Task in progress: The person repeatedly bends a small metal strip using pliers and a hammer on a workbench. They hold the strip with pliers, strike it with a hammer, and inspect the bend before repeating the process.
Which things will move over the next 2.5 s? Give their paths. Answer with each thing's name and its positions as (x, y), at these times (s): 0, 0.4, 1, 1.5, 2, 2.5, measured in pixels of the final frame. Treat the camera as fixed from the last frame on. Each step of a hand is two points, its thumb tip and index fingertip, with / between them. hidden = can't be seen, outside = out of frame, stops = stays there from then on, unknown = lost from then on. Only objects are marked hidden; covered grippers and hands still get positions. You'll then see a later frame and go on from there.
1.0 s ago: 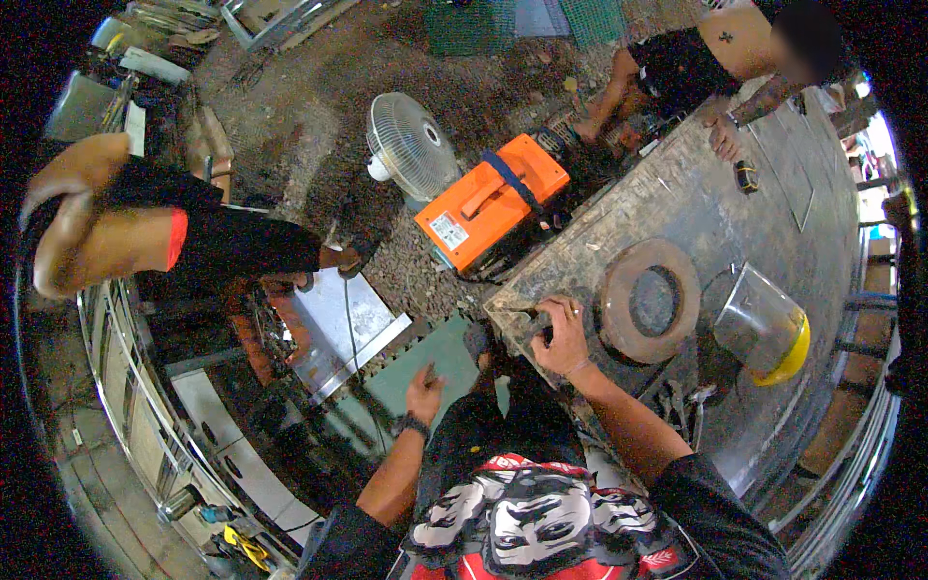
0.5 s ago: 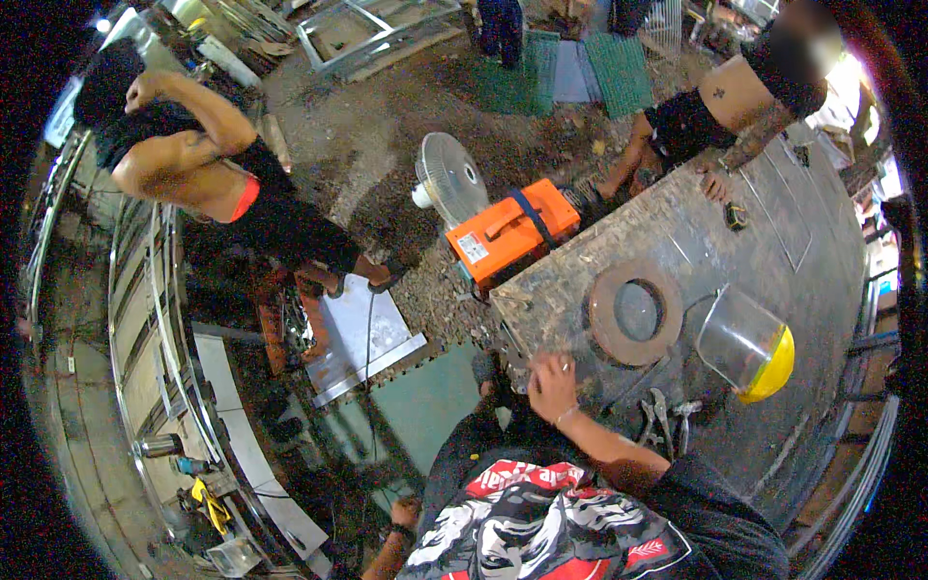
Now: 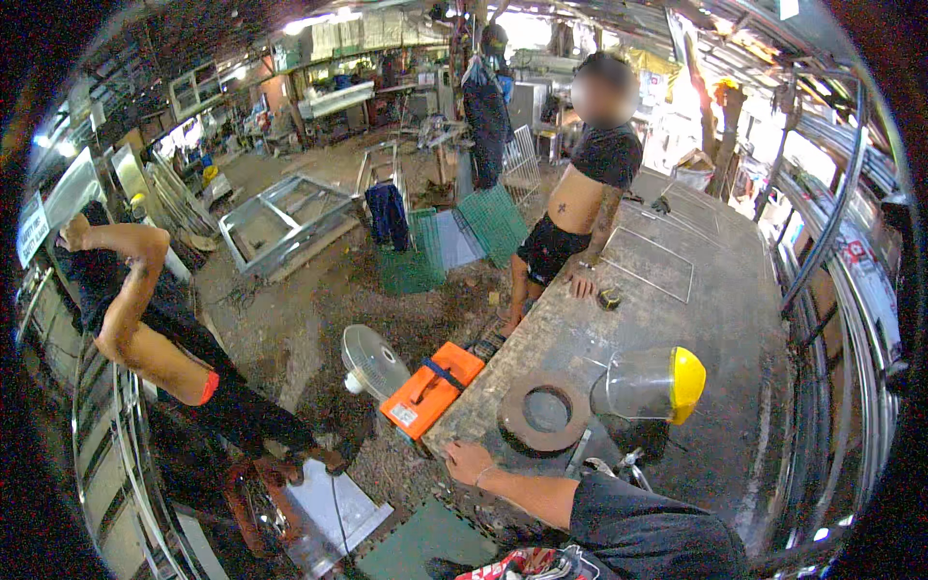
left hand: (434, 579)/outside outside outside outside (334, 578)/(333, 577) (231, 572)/(231, 572)
right hand: (449, 461)/(448, 451) (455, 525)/(456, 523) (433, 471)/(438, 439) (449, 455)/(454, 430) (412, 461)/(412, 455) (263, 545)/(257, 540)

